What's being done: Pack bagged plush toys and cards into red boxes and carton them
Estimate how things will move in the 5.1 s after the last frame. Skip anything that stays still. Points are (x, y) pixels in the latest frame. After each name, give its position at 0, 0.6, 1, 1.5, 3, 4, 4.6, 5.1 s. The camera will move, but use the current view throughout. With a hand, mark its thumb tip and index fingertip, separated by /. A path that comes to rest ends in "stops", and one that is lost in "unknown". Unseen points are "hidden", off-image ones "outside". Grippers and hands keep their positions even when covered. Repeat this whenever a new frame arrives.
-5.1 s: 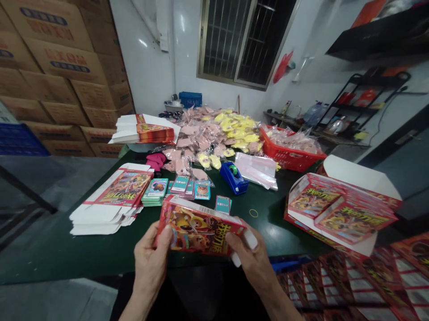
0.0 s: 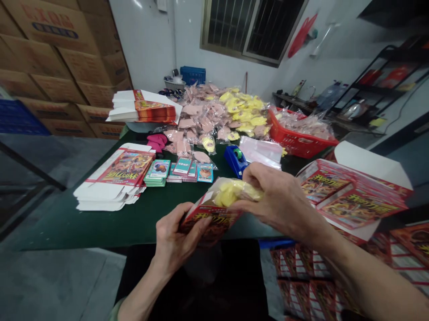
red printed toy box: (209, 218) (203, 216) (189, 204) (186, 201) (125, 217) (156, 218) (191, 225) (188, 225)
bagged yellow plush toy: (231, 193) (214, 192) (195, 192) hidden (130, 207) (157, 212) hidden hidden
orange and blue picture card: hidden hidden hidden hidden hidden (226, 161) (195, 195) (196, 211)
left hand: (206, 215)/(200, 209) (204, 214)/(195, 210) (195, 208)/(184, 201) (200, 210)/(190, 199) (136, 217)/(115, 216) (161, 220)/(146, 217) (193, 231)/(185, 217) (196, 226)/(187, 214)
right hand: (226, 200)/(244, 189) (216, 192)/(222, 199) (204, 206)/(193, 207) (188, 205)/(183, 215) (221, 177)/(216, 175) (234, 156)/(232, 161) (211, 191)/(204, 185) (205, 220)/(201, 198)

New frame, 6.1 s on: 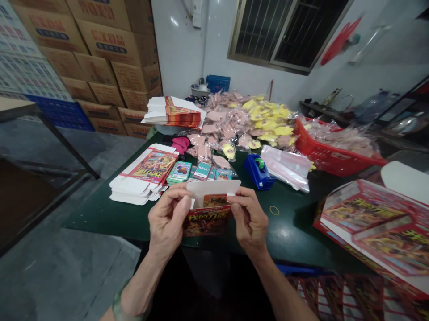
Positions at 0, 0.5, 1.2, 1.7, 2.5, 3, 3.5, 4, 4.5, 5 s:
red printed toy box: (208, 216) (208, 217) (209, 217) (205, 217) (205, 224) (204, 226) (201, 232) (205, 232) (207, 224) (210, 207)
left hand: (186, 199)/(190, 199) (191, 201)/(198, 204) (197, 208)/(200, 209) (197, 223)/(198, 190) (183, 227)/(195, 209) (193, 217)/(201, 214) (186, 226)/(192, 220) (197, 226)/(196, 224) (206, 231)/(209, 221) (205, 211)/(207, 206)
right hand: (234, 207)/(227, 203) (236, 210)/(228, 201) (232, 211)/(225, 204) (233, 211)/(226, 205) (233, 211)/(226, 209) (233, 222)/(224, 212) (228, 242)/(221, 222) (223, 238)/(213, 221) (216, 234)/(223, 214) (233, 208)/(229, 199)

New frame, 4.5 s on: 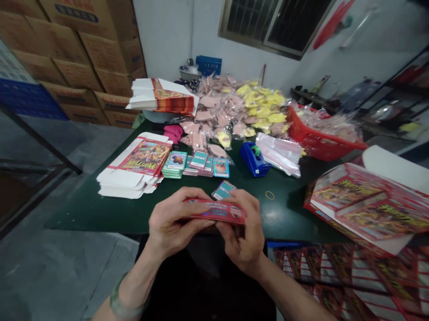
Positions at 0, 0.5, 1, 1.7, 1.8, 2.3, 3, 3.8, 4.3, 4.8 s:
red printed toy box: (213, 212) (242, 194) (224, 192) (223, 192) (225, 192) (220, 197) (212, 202) (221, 202) (364, 219) (386, 199)
piece of clear tape: hidden hidden hidden (266, 172) (263, 174) (258, 184) (217, 199) hidden hidden hidden
left hand: (211, 220)/(215, 210) (207, 200)/(210, 195) (209, 198)/(195, 185) (208, 199)/(198, 190) (208, 198)/(198, 191) (208, 197)/(199, 194) (210, 199)/(201, 195) (209, 204)/(215, 188) (298, 222)/(296, 185) (319, 227)/(334, 213)
right hand: (222, 222)/(231, 201) (237, 196)/(233, 186) (264, 155)/(264, 158) (269, 165)/(267, 165) (265, 167)/(265, 167) (262, 185)/(257, 185) (220, 196)/(237, 170) (210, 213)/(225, 191) (369, 228)/(387, 211) (380, 193)/(390, 181)

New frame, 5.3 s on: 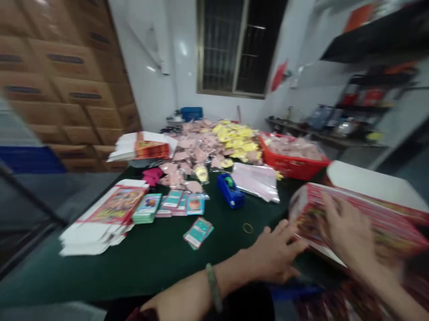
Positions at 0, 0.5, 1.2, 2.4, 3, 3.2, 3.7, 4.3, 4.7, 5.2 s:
red printed toy box: (352, 227) (329, 230) (292, 234) stops
red printed toy box: (117, 204) (118, 211) (149, 234) (164, 242) (168, 248) (168, 246) (165, 249) (164, 250) (174, 245) (168, 246)
left hand: (293, 276)/(303, 247) (106, 232)/(110, 226) (123, 245)/(112, 224) (117, 239)/(129, 230) (118, 246)/(143, 233) (138, 242)/(148, 232) (134, 248)/(144, 241) (134, 252)/(148, 242) (154, 259)/(149, 239) (155, 255)/(154, 241)
right hand: (312, 209)/(312, 192) (122, 196)/(124, 191) (105, 216)/(112, 223) (175, 229)/(169, 222) (178, 232)/(176, 228) (177, 232)/(174, 224) (178, 238)/(166, 236) (176, 242)/(167, 240) (184, 243)/(174, 230) (178, 252)/(165, 238)

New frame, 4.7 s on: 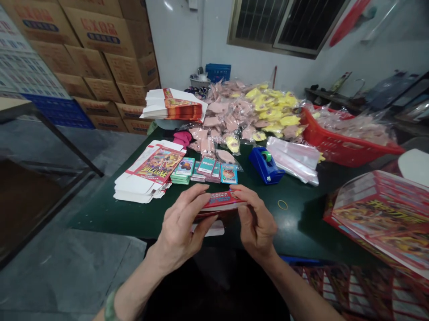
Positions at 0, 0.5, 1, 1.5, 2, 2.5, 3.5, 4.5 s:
red printed toy box: (218, 206) (213, 206) (219, 206) (214, 211) (214, 211) (216, 214) (208, 202) (209, 206)
piece of clear tape: hidden hidden hidden hidden hidden hidden (276, 166) (242, 214)
left hand: (211, 216)/(214, 198) (212, 213)/(215, 201) (220, 213)/(215, 198) (219, 217)/(209, 198) (218, 218)/(209, 199) (220, 223)/(213, 201) (208, 202)/(202, 192) (206, 204)/(204, 196)
right hand: (242, 208)/(235, 194) (235, 215)/(230, 200) (256, 195)/(257, 177) (244, 215)/(237, 200) (247, 215)/(236, 206) (246, 223)/(239, 213) (279, 158)/(279, 159) (249, 207)/(247, 216)

